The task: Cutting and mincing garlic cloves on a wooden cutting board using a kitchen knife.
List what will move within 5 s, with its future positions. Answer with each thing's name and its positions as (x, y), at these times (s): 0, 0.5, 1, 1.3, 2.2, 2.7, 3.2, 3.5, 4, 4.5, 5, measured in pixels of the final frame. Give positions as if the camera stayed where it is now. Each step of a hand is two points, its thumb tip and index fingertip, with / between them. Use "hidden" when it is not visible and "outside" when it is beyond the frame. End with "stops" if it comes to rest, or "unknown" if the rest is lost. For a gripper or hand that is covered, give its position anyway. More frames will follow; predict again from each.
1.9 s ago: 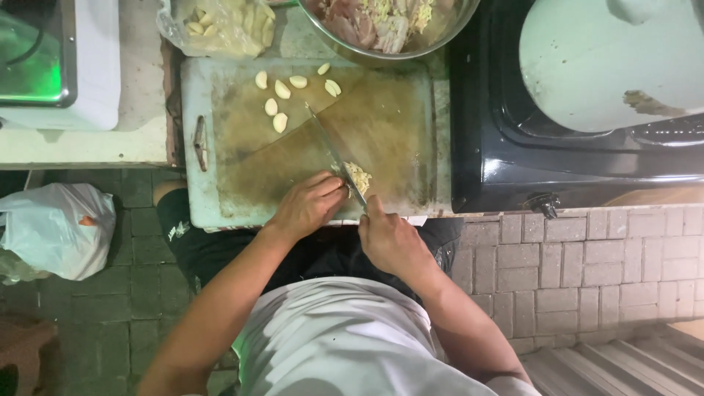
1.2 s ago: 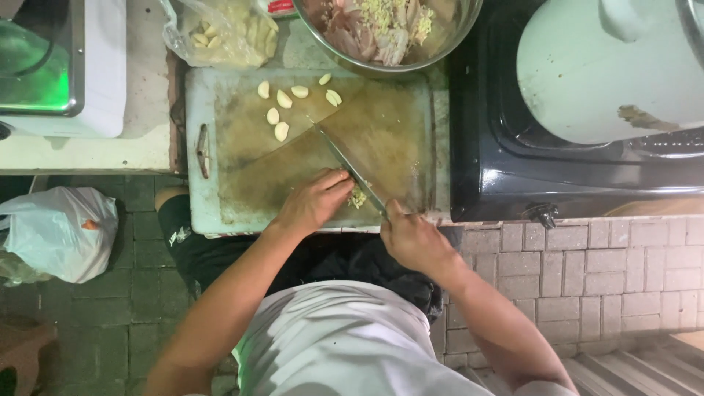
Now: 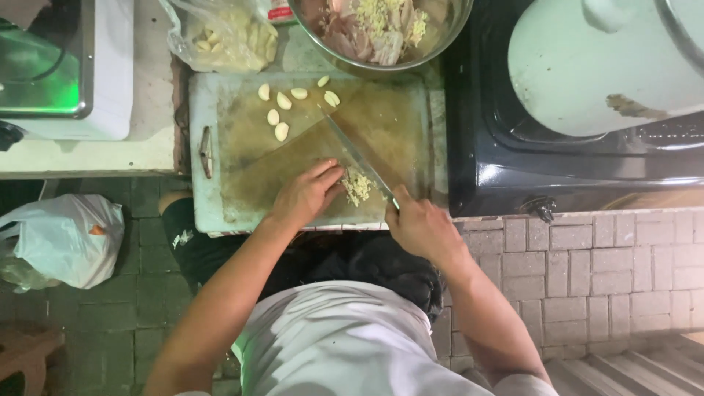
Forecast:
kitchen knife: (366, 168) (361, 176) (356, 170) (352, 169) (341, 180) (340, 182) (340, 180) (354, 179) (352, 173) (346, 171) (362, 172)
left hand: (344, 189)/(344, 177) (355, 185)/(350, 190) (337, 186)/(347, 186) (325, 183)/(331, 172) (337, 187)/(332, 193) (336, 189)/(329, 195) (334, 188)/(329, 194) (348, 191)/(349, 192) (349, 183)/(349, 188) (343, 188)/(345, 193) (348, 180)/(356, 181)
right hand: (389, 211)/(396, 208) (377, 220)/(384, 213) (367, 214)/(374, 211) (363, 218)/(370, 214) (349, 222)/(359, 211) (346, 220)/(354, 218) (348, 221)/(356, 217) (366, 217)/(375, 206) (372, 218)/(378, 209) (361, 217)/(367, 212) (377, 211)/(384, 202)

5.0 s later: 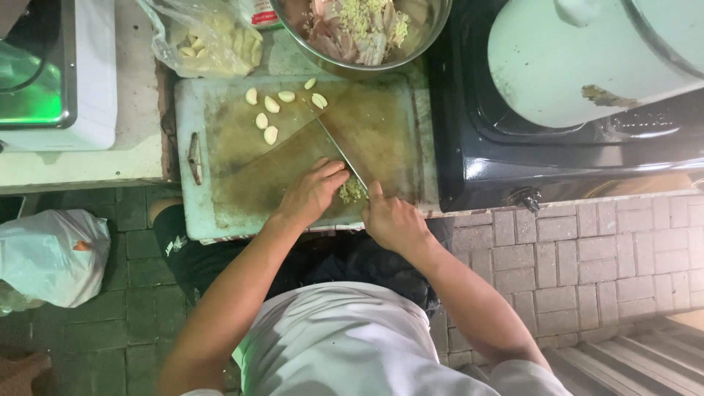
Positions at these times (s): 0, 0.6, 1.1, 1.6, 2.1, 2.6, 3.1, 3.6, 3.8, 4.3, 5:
kitchen knife: (353, 171) (346, 173) (355, 185) (373, 197) (441, 253) (408, 205) (358, 201) (343, 177) (349, 175) (433, 223) (415, 195)
pile of minced garlic: (352, 189) (352, 189) (352, 189) (352, 189) (352, 189) (352, 189) (352, 182) (334, 144) (322, 115) (342, 66) (362, 17)
left hand: (340, 179)/(347, 180) (331, 184)/(337, 182) (362, 207)/(381, 188) (397, 213)/(401, 210) (368, 175)/(369, 178) (341, 170)/(340, 152) (382, 171)/(353, 138) (337, 156)/(323, 126) (292, 84)/(271, 35) outside (353, 122)/(345, 100)
right hand: (370, 208)/(377, 199) (356, 218)/(365, 203) (373, 229)/(391, 218) (391, 235)/(409, 228) (469, 308)/(490, 301) (421, 235)/(409, 225) (369, 225)/(357, 222) (350, 238)/(344, 230) (362, 241)/(361, 214) (439, 263)/(434, 264) (425, 217)/(425, 227)

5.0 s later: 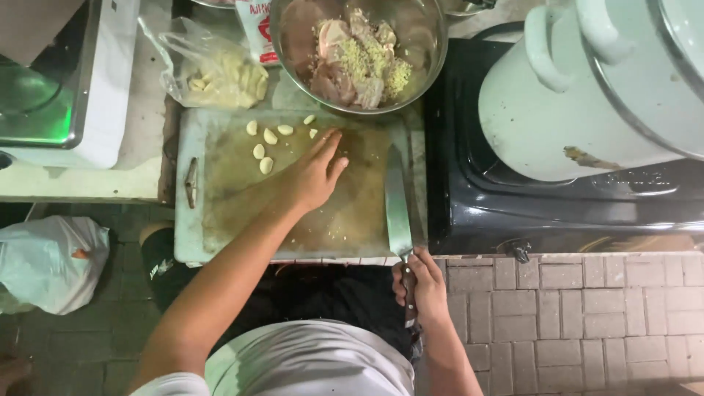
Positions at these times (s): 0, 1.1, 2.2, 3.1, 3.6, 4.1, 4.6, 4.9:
kitchen knife: (400, 233) (379, 254) (383, 280) (368, 265) (380, 262) (390, 243) (382, 249) (387, 243)
bunch of peeled garlic cloves: (271, 140) (271, 140) (293, 139) (267, 212) (252, 201) (252, 201) (255, 195) (257, 203)
peeled garlic clove: hidden hidden hidden (312, 226) (311, 221) (325, 217) (343, 212) (343, 212)
left hand: (343, 157)/(338, 135) outside (324, 151)/(325, 122) (274, 216)/(284, 202) (294, 217)/(304, 212) (339, 229)/(355, 215) (284, 198)/(289, 202) (337, 213)/(334, 205)
right hand: (410, 257)/(408, 267) (392, 309)/(389, 302) (385, 320)/(383, 314) (372, 309)/(371, 307) (381, 309)/(379, 304) (392, 298)/(396, 275) (387, 296)/(387, 272) (393, 287)/(392, 263)

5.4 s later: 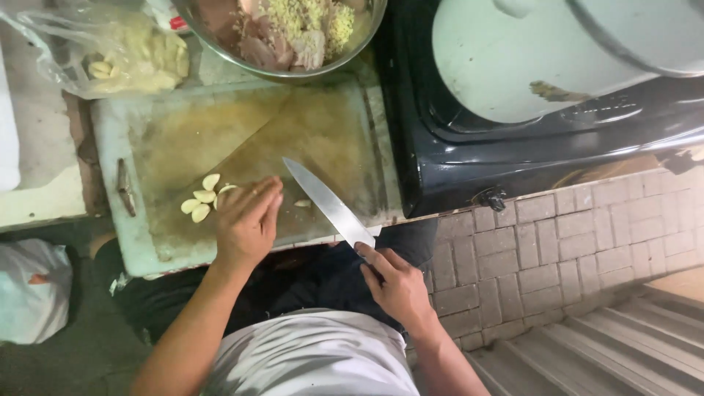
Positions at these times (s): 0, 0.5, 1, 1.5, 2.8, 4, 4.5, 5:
kitchen knife: (345, 224) (327, 223) (332, 218) (326, 212) (344, 250) (366, 234) (365, 235) (349, 238)
peeled garlic clove: (303, 204) hidden hidden hidden (303, 186) (302, 174) (304, 164) (297, 163)
left hand: (283, 194)/(284, 183) (358, 177)/(352, 131) (348, 154)/(339, 116) (326, 153)/(309, 108) (315, 203)/(311, 196) (311, 179)/(292, 170) (302, 166)/(299, 170) (230, 185)/(231, 176)
right hand: (364, 266)/(358, 246) (350, 262)/(341, 241) (350, 248)/(337, 228) (353, 251)/(340, 229) (363, 278)/(359, 258) (371, 268)/(372, 250) (367, 270)/(367, 253) (352, 273)/(352, 251)

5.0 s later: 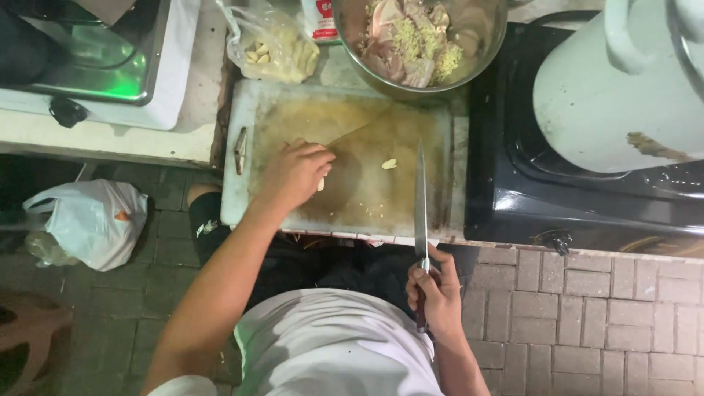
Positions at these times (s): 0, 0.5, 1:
kitchen knife: (421, 236) (411, 228) (389, 223)
peeled garlic clove: (321, 174) (363, 187) hidden
left hand: (332, 166)/(334, 159) (354, 190)/(354, 188) (413, 176)/(412, 147)
right hand: (416, 268)/(422, 249) (409, 271)/(414, 245) (403, 263)/(396, 238)

